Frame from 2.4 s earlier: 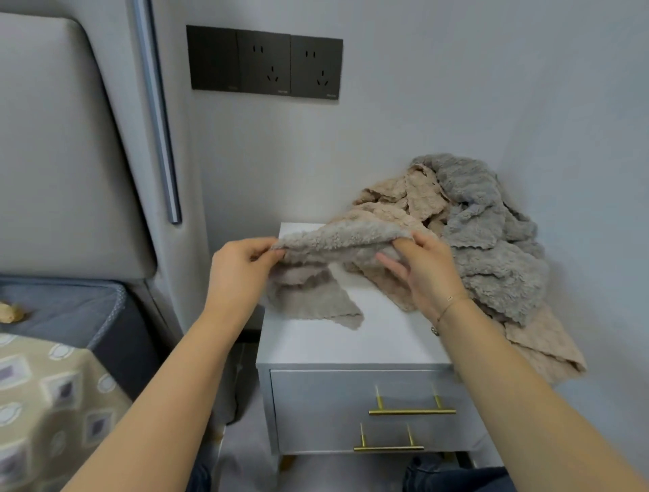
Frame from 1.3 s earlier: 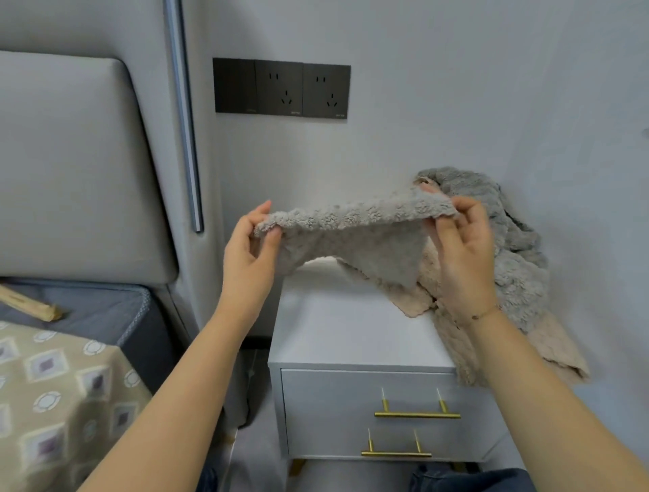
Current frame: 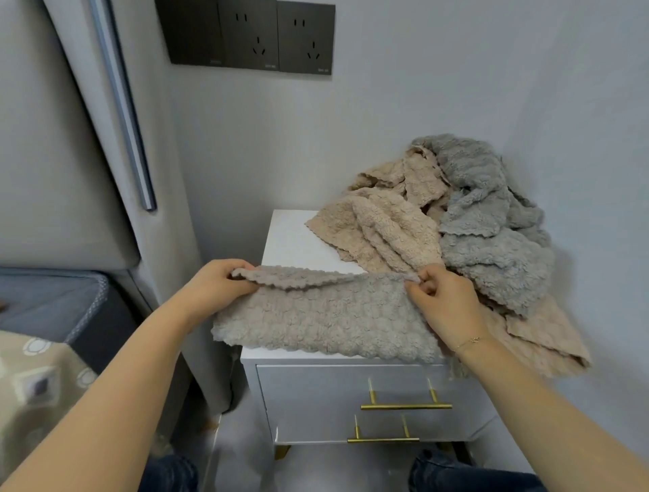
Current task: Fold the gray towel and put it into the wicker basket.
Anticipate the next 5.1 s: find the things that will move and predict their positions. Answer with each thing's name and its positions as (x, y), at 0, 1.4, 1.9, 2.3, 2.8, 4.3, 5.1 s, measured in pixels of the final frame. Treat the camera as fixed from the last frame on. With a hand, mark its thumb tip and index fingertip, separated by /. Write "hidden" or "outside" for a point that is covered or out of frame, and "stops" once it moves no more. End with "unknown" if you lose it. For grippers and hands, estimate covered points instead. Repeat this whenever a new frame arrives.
gray towel: (330, 312) (287, 321) (302, 321) (305, 319) (303, 317) (298, 314) (300, 302)
left hand: (263, 282)/(265, 281) (241, 362)/(225, 366) (267, 337)/(236, 352) (262, 328)/(247, 331) (250, 336)/(243, 339) (251, 386)/(285, 341) (272, 338)/(276, 333)
right hand: (407, 280)/(421, 293) (330, 247)/(332, 243) (311, 247)/(305, 239) (300, 247)/(306, 246) (293, 242)/(302, 240) (325, 370)/(309, 341) (339, 327)/(371, 350)

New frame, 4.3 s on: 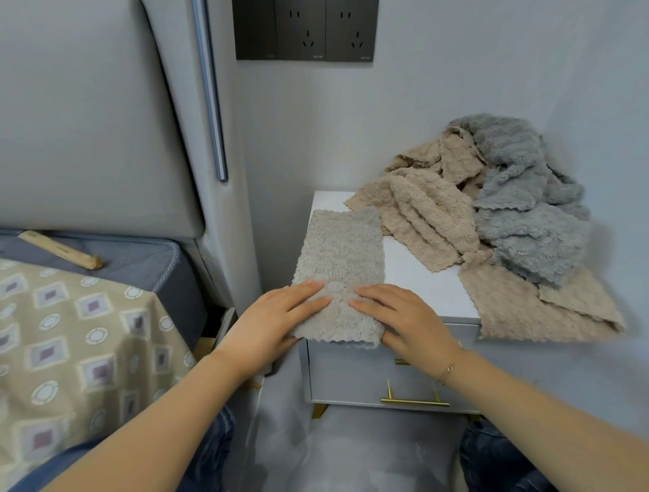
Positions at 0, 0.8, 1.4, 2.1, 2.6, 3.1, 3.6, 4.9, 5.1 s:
left hand: (301, 333)/(330, 296) (321, 290)/(322, 288) (319, 278)/(300, 291) (325, 296)/(328, 267) (308, 312)/(327, 282) (324, 307)/(320, 300) (317, 272)/(279, 294) (317, 313)/(317, 296) (319, 301)/(316, 294)
right hand: (365, 323)/(351, 297) (379, 283)/(407, 306) (371, 276)/(386, 266) (367, 305)/(362, 268) (379, 310)/(361, 283) (370, 296)/(379, 296) (367, 266)/(385, 266) (370, 318)/(374, 291) (373, 297)/(381, 299)

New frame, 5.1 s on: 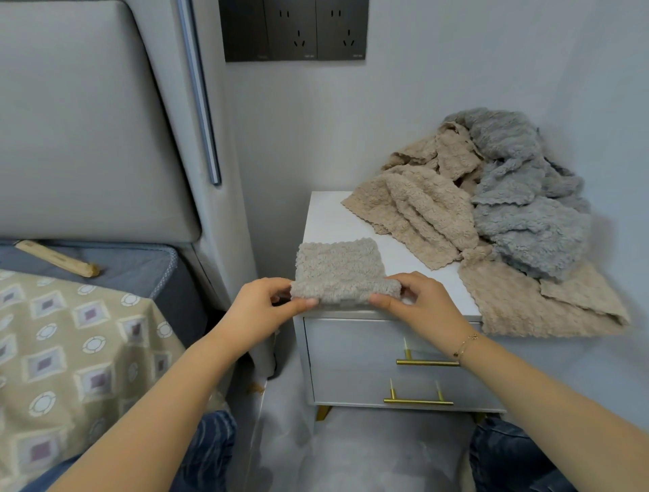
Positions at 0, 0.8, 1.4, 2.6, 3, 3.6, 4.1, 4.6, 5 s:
gray towel: (343, 272) (339, 269) (342, 275) (342, 263) (349, 276) (422, 253) (601, 372) outside outside
left hand: (316, 303)/(313, 295) (314, 266)/(292, 269) (330, 325)/(322, 269) (323, 247)/(305, 275) (338, 278)/(323, 278) (410, 262)/(396, 287) (589, 396)/(559, 401) outside outside
right hand: (371, 297)/(379, 300) (359, 263)/(368, 249) (357, 318)/(359, 272) (361, 238)/(374, 255) (359, 240)/(375, 260) (432, 222)/(429, 221) (609, 331)/(594, 310) outside outside

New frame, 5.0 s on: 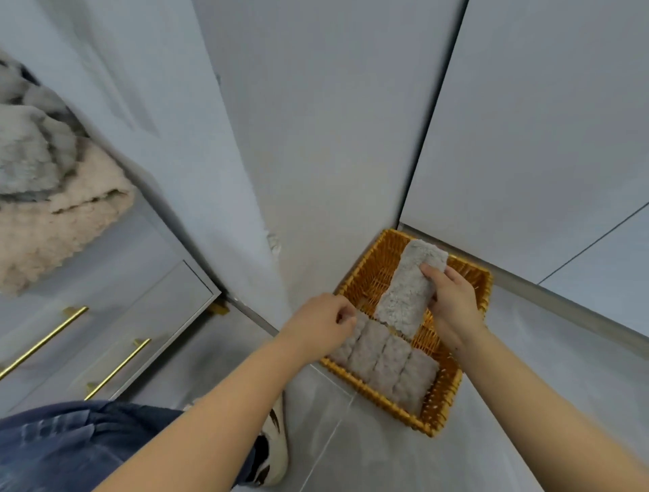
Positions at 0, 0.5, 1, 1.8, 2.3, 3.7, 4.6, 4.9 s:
gray towel: (411, 287) (378, 286) (370, 290) (372, 286) (353, 322) hidden hidden hidden
gray towel: (10, 83) (10, 83) (10, 83) (10, 83) (10, 83) outside outside outside
left hand: (354, 314)/(355, 312) (350, 321)/(355, 295) (347, 330)/(354, 303) (348, 345)/(345, 320) (326, 315)/(335, 294) outside outside outside
right hand: (422, 264)/(420, 259) (384, 273)/(391, 273) (373, 277)/(385, 289) (384, 282)/(386, 286) (357, 276)/(340, 271) outside outside outside

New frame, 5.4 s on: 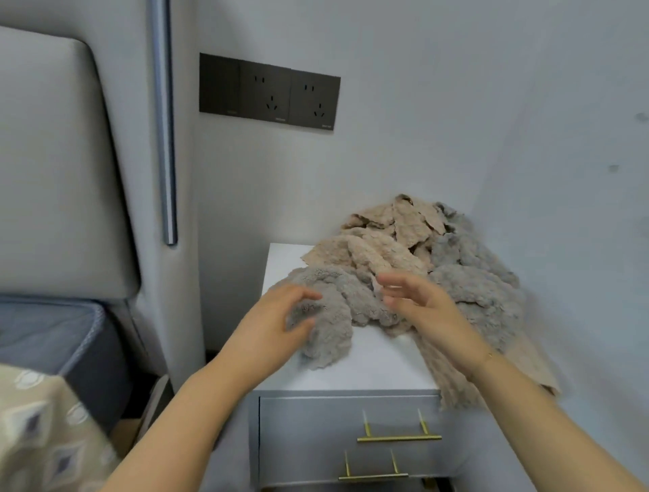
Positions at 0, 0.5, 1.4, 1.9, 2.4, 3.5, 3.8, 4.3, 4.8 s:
gray towel: (333, 304) (336, 301) (326, 307) (349, 349) (336, 284) (328, 379) (315, 372) (307, 369) (315, 371)
left hand: (314, 317)/(325, 295) (312, 334)/(314, 320) (284, 297)/(288, 300) (284, 346)/(295, 348) (266, 268)/(280, 261) (270, 373)/(256, 376) (273, 336)/(256, 339) (243, 329)/(249, 338) (249, 326)/(264, 346)
right hand: (384, 299)/(375, 278) (368, 348)/(355, 320) (361, 324)/(363, 318) (406, 367)/(404, 348) (411, 264)/(403, 261) (413, 359)/(429, 377) (385, 339)/(406, 357) (382, 330)/(405, 353) (369, 359)/(403, 360)

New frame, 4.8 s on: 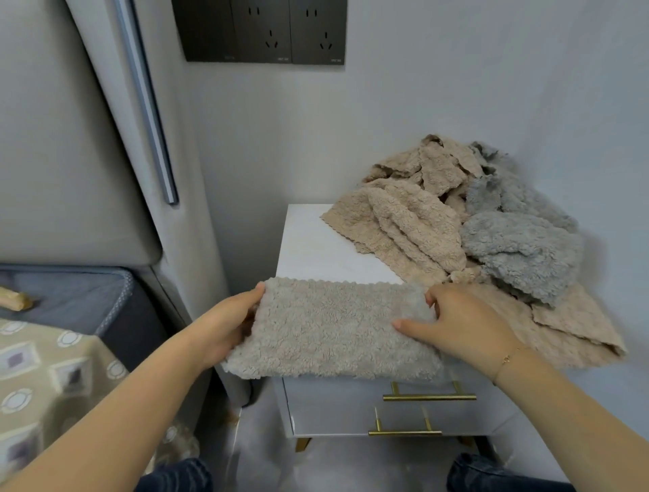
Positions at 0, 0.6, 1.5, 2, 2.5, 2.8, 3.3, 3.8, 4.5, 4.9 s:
gray towel: (337, 330) (327, 305) (323, 294) (317, 294) (324, 296) (312, 278) (320, 290) (320, 283) stops
left hand: (266, 287)/(284, 306) (271, 324)/(260, 344) (277, 334)/(263, 334) (297, 392)/(311, 324) (290, 365)/(316, 331) (264, 334)/(287, 309) (292, 355)/(305, 332) (291, 317)/(271, 331) (284, 315)/(279, 293) (279, 320)/(285, 308)
right hand: (392, 317)/(431, 318) (349, 221)/(342, 201) (292, 259)/(290, 236) (358, 349)/(345, 303) (363, 366)/(347, 322) (342, 325)/(330, 300) (363, 346)/(343, 330) (355, 319)/(389, 336) (353, 312)/(356, 304) (357, 327)/(354, 306)

